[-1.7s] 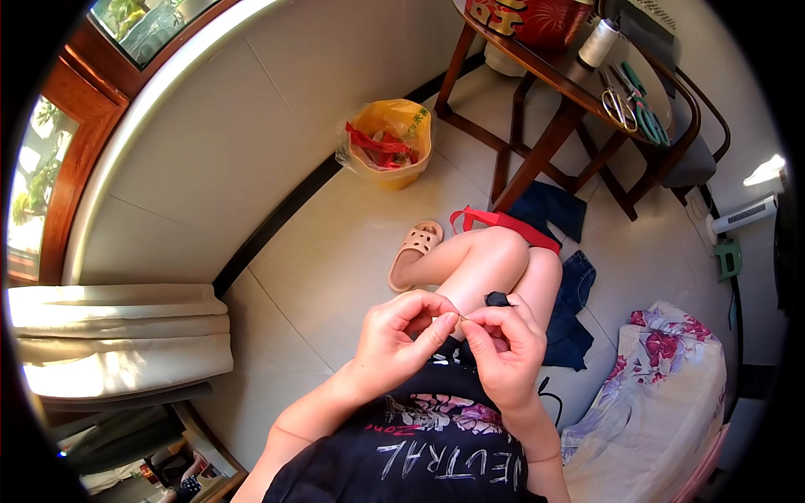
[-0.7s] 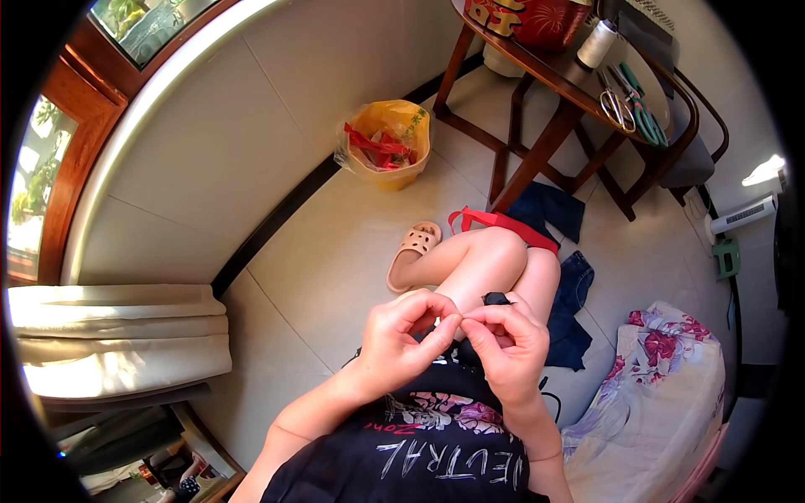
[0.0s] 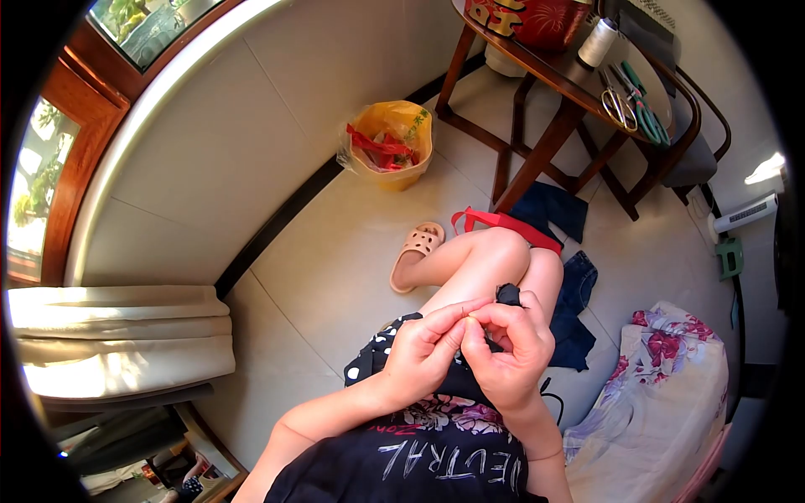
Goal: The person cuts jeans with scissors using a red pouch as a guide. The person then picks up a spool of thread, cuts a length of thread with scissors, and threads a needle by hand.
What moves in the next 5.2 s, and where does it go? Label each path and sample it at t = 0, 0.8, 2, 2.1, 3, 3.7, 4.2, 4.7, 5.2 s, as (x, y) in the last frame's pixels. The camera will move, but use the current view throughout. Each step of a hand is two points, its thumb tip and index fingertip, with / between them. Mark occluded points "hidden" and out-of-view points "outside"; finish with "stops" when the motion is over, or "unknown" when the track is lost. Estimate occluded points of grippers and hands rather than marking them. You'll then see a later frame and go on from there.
left hand: (466, 325)/(484, 300) (462, 331)/(480, 302) (466, 328)/(478, 292) (466, 324)/(477, 289) (466, 329)/(460, 325) (451, 327)/(457, 305) (449, 318)/(450, 319) (456, 327)/(458, 320) (461, 330)/(461, 324)
right hand: (470, 324)/(481, 315) (468, 326)/(479, 320) (466, 324)/(479, 316) (467, 323)/(480, 315) (473, 317)/(475, 318) (465, 324)/(467, 326) (460, 331)/(468, 317) (472, 326)/(481, 319) (468, 324)/(480, 315)

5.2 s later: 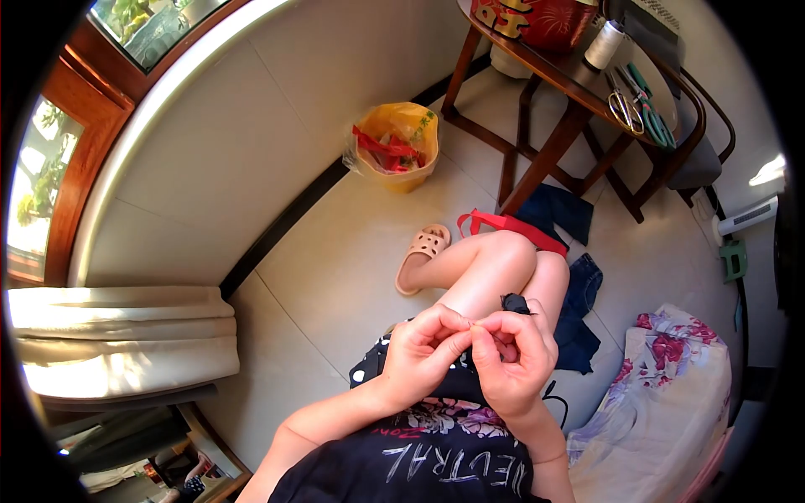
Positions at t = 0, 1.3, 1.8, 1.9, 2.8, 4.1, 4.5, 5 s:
sewing needle: (472, 319) hidden hidden hidden (474, 341) (540, 360) (559, 373) (572, 366)
length of black thread: hidden hidden hidden hidden (476, 342) (676, 394) (721, 419) hidden
left hand: (469, 335)/(469, 329) (471, 351)/(474, 344) (470, 352)/(473, 344) (469, 352)/(472, 344) (465, 344)/(466, 336) (538, 377)/(529, 371) (555, 390)/(545, 383) (567, 381)/(560, 374)
right hand: (476, 330)/(488, 321) (471, 355)/(484, 339) (470, 352)/(482, 340) (469, 351)/(481, 339) (478, 347)/(480, 346) unknown

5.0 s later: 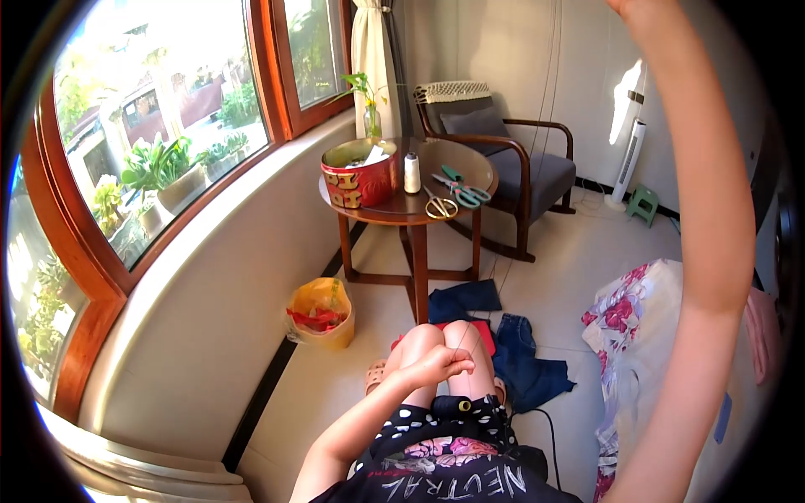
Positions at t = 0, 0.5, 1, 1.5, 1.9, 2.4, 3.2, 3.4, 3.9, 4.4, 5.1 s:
gold-handled scissors: (439, 204) (439, 204) (435, 206) (439, 203) (483, 315) (457, 342) (437, 200) stops
black thread spool: (453, 406) (453, 406) (453, 406) (453, 406) (453, 406) (453, 406) (453, 406) (453, 406) (462, 338) (438, 173) (438, 174)
sewing needle: (470, 358) (459, 358) (405, 324) (338, 248) (348, 239) (352, 235) (330, 360) (319, 366) (341, 350) (330, 362) hidden
length of black thread: (528, 189) (458, 338) (414, 343) (383, 297) (390, 300) (396, 304) (360, 364) (355, 365) (377, 350) (366, 355) (409, 356)
left hand: (472, 367)/(470, 369) (462, 363)/(459, 370) (408, 329)/(410, 342) (355, 244)/(360, 260) (365, 234)/(370, 248) (369, 233)/(372, 247) (344, 356)/(350, 367) (335, 359)/(342, 370) (358, 345)/(364, 356) (347, 357)/(353, 367) (388, 325)/(386, 335)
right hand: outside outside (431, 202)/(432, 196) (444, 218)/(449, 210) (471, 327)/(483, 312) (455, 353)/(473, 334) (441, 201)/(445, 197) (425, 283)/(424, 280) (459, 328)/(466, 312) (431, 164)/(441, 150) (412, 330)/(409, 333)

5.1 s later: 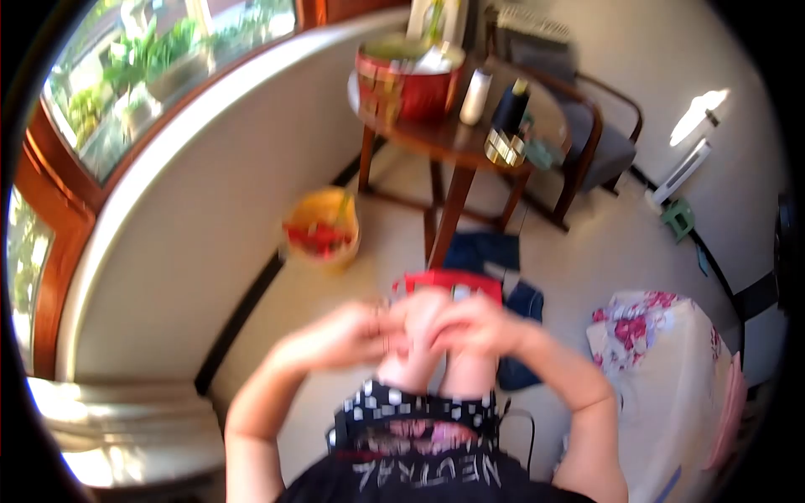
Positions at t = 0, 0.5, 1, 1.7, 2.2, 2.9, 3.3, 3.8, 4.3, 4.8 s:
length of black thread: (418, 338) (445, 337) (426, 351) (401, 343) (385, 342) (402, 346) (400, 343) (398, 344) (397, 343) (399, 349)
left hand: (411, 343)/(404, 351) (398, 338)/(392, 341) (357, 339)/(373, 337) (351, 350)/(367, 348) (346, 349)/(366, 344) (343, 356)/(368, 343) (373, 367)/(378, 357) (377, 371)/(380, 367) (365, 366)/(375, 362) (384, 377)/(386, 370)
right hand: (440, 343)/(434, 343) (518, 338)/(518, 342) (482, 346)/(484, 342) (426, 364)/(430, 363) (388, 350)/(390, 346) (386, 367)/(386, 366) (395, 362)/(396, 361) (391, 369)/(392, 368) stops

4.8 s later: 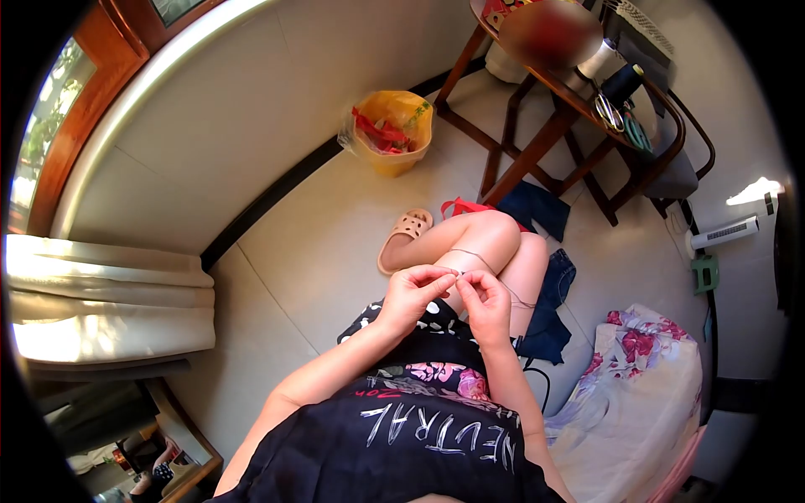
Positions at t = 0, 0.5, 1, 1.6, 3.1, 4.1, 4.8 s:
sewing needle: (458, 274) hidden hidden (494, 336) (487, 313) hidden hidden
length of black thread: (475, 255) (488, 287) (521, 355) (496, 333) (485, 313) (518, 202) (475, 225)
left hand: (450, 281)/(453, 275) (416, 256)/(429, 255) (467, 324)/(489, 325) (490, 335)/(491, 338) (486, 328)/(472, 325) (261, 53)/(266, 50) (162, 100)/(164, 101)
right hand: (460, 281)/(460, 281) (510, 376)/(510, 373) (538, 432)/(540, 433) (509, 334)/(513, 330) (492, 315)/(489, 315) (603, 286)/(602, 287) (624, 315)/(622, 312)

